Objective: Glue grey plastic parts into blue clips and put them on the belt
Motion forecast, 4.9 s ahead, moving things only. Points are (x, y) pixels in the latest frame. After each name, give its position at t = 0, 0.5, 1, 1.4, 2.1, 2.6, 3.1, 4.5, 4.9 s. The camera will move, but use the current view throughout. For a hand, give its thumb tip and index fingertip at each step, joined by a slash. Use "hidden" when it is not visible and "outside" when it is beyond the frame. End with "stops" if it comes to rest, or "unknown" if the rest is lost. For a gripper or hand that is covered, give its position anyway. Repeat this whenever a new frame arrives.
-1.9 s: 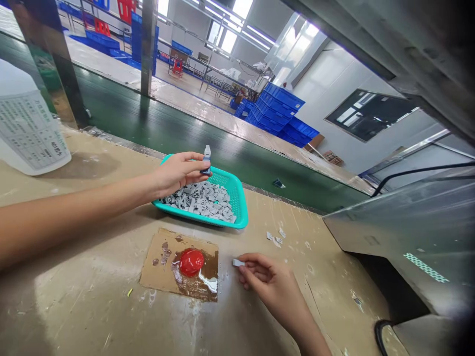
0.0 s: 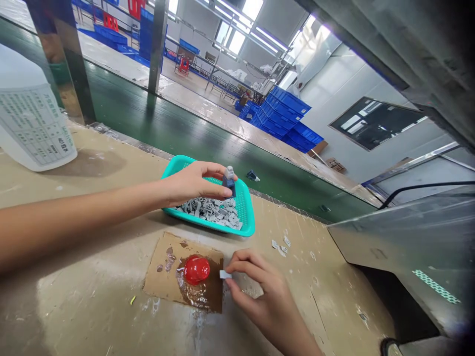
blue clip with grey tip: (229, 181) (237, 201) (242, 200) (241, 170) (196, 121) (158, 122) (158, 122) (158, 122) hidden
small grey plastic part: (225, 274) (253, 205) (243, 205) hidden hidden hidden hidden hidden hidden
blue clip with grey tip: (253, 176) (253, 176) (253, 176) (253, 176) (253, 176) (253, 176) (204, 133) (211, 140) (209, 145)
small grey plastic part: hidden hidden hidden hidden hidden (266, 225) (247, 270) (237, 262) (225, 271)
left hand: (233, 192)/(238, 182) (243, 217)/(233, 203) (245, 216)/(225, 207) (236, 178)/(237, 186) (197, 122)/(196, 139) (191, 145)/(201, 135) (191, 139)/(191, 139) (206, 144)/(208, 141) (207, 151)/(209, 148)
right hand: (234, 274)/(228, 275) (256, 206)/(254, 204) (247, 211)/(247, 210) (236, 215)/(241, 181) (234, 206)/(220, 203) (266, 225)/(261, 223) (251, 269)/(249, 271) (246, 264)/(234, 262) (231, 274)/(225, 280)

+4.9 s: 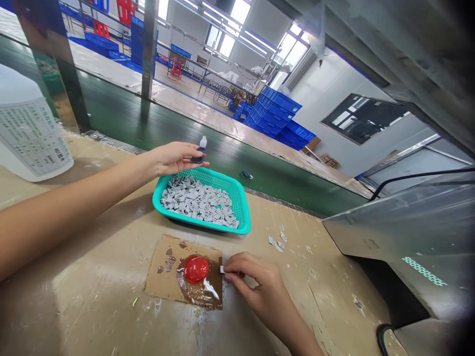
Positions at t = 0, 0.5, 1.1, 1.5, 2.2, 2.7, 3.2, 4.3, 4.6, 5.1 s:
blue clip with grey tip: (200, 150) (203, 156) (224, 172) (222, 178) (233, 186) (238, 176) (238, 215) (144, 130) stops
small grey plastic part: (223, 269) (221, 269) (233, 255) (256, 185) (242, 189) (245, 182) (249, 220) hidden hidden hidden
blue clip with grey tip: (246, 175) (246, 175) (246, 175) (246, 175) (246, 175) (246, 175) (246, 175) (181, 137) (172, 132) (176, 198)
small grey plastic part: hidden hidden hidden hidden hidden hidden hidden hidden (235, 203) (229, 270)
left hand: (200, 155)/(201, 152) (211, 149)/(208, 157) (228, 177)/(232, 172) (237, 176)/(233, 187) (236, 197)/(228, 198) (241, 187)/(239, 188) (252, 235)/(254, 218) (175, 143)/(174, 141) (172, 134)/(177, 129) (180, 205)/(181, 187)
right hand: (229, 272)/(223, 278) (228, 270)/(221, 276) (242, 256)/(237, 263) (259, 191)/(260, 186) (247, 194)/(246, 192) (245, 191)/(249, 183) (257, 217)/(264, 205) (226, 194)/(225, 201) (237, 208)/(230, 204) (234, 273)/(223, 270)

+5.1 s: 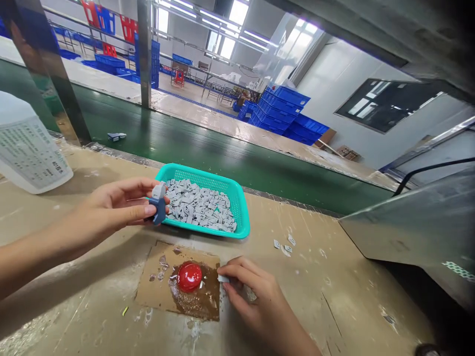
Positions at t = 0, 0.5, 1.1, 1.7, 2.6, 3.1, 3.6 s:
blue clip with grey tip: (158, 203) (162, 202) (204, 209) (197, 216) (205, 229) (202, 226) (196, 207)
small grey plastic part: (223, 278) (217, 279) (217, 279) (211, 284) (221, 230) (212, 223) hidden
left hand: (161, 210)/(167, 192) (164, 207)/(170, 194) (201, 211)/(209, 201) (207, 223)/(215, 213) (212, 241)/(208, 223) (211, 234)/(205, 220) (206, 209)/(215, 208)
right hand: (229, 281)/(216, 278) (226, 280)/(214, 286) (227, 281)/(215, 289) (226, 285)/(214, 291) (225, 236)/(225, 228) (215, 243)/(208, 229) (218, 243)/(216, 204)

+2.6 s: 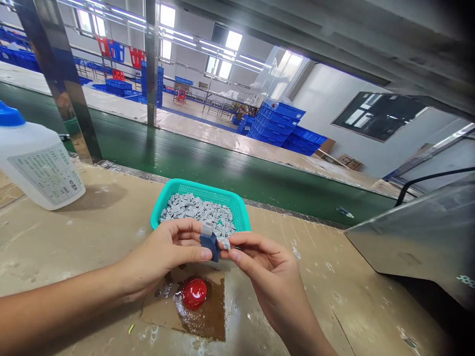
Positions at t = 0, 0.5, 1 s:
blue clip with grey tip: (209, 242) (206, 239) (200, 222)
small grey plastic part: (224, 243) (215, 237) hidden
left hand: (216, 254)/(212, 237) (214, 248)/(208, 234) (209, 223)/(218, 222)
right hand: (228, 249)/(228, 241) (219, 256)/(212, 242) (222, 257)/(218, 218)

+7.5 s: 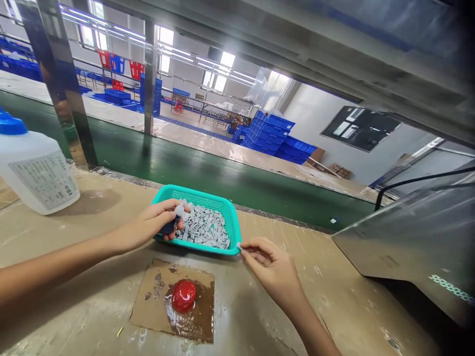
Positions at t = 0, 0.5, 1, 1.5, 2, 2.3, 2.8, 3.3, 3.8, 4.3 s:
blue clip with grey tip: (173, 220) (168, 208) (166, 213) (175, 213) (178, 222) (184, 235) (180, 240) (186, 240) (184, 239) (179, 204)
small grey plastic part: (240, 246) (214, 292) (209, 298) (209, 298) (211, 290) (206, 294) (224, 264) (206, 235) (196, 239) (188, 218)
left hand: (178, 213)/(188, 212) (176, 215)/(182, 206) (176, 214)/(181, 208) (183, 217)/(185, 207) (183, 224)/(192, 215) (187, 235)/(198, 224) (192, 253)/(197, 238) (194, 253)/(194, 244) (193, 256)/(185, 245) (191, 218)/(199, 200)
right hand: (242, 250)/(239, 249) (224, 292)/(215, 292) (220, 300)/(210, 306) (219, 297)/(209, 306) (224, 293)/(214, 299) (222, 291)/(211, 298) (227, 268)/(226, 264) (208, 241)/(208, 236) (206, 246)/(194, 245) (196, 259)/(183, 224)

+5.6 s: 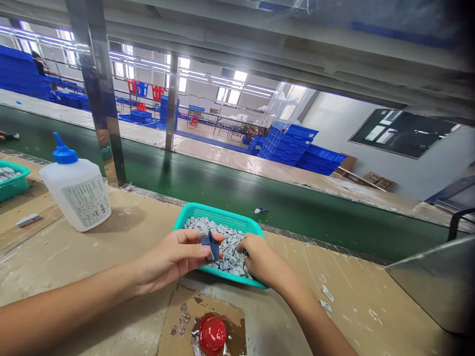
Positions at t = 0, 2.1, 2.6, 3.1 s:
blue clip with grey tip: (211, 245) hidden hidden (203, 253)

